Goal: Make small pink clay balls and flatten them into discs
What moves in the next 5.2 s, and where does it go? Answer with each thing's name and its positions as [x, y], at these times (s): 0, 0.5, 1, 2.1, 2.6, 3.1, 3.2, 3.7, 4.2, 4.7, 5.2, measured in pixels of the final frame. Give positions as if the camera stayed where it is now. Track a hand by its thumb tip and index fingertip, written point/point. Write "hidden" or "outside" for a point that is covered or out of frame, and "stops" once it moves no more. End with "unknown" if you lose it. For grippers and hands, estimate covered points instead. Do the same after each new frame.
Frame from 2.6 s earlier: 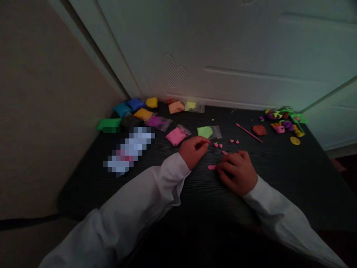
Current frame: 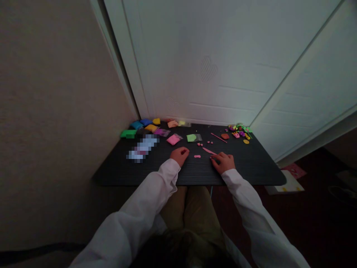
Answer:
small pink clay piece: [211, 157] hidden hidden [204, 156] stops
right hand: [213, 160]/[214, 154] [212, 159]/[213, 153] [208, 157]/[208, 152] [208, 159]/[205, 156] stops

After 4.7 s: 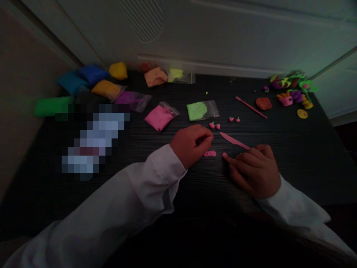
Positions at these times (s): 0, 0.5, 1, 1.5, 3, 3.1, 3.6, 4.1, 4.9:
small pink clay piece: [224, 155] [223, 153] [224, 152] [224, 152] [224, 148] [224, 148] [225, 146] stops
right hand: [232, 168]/[224, 157] [231, 166]/[223, 154] [233, 164]/[226, 151] [231, 163]/[225, 152] [230, 162]/[227, 148] [230, 162]/[227, 148] [230, 161]/[227, 146] stops

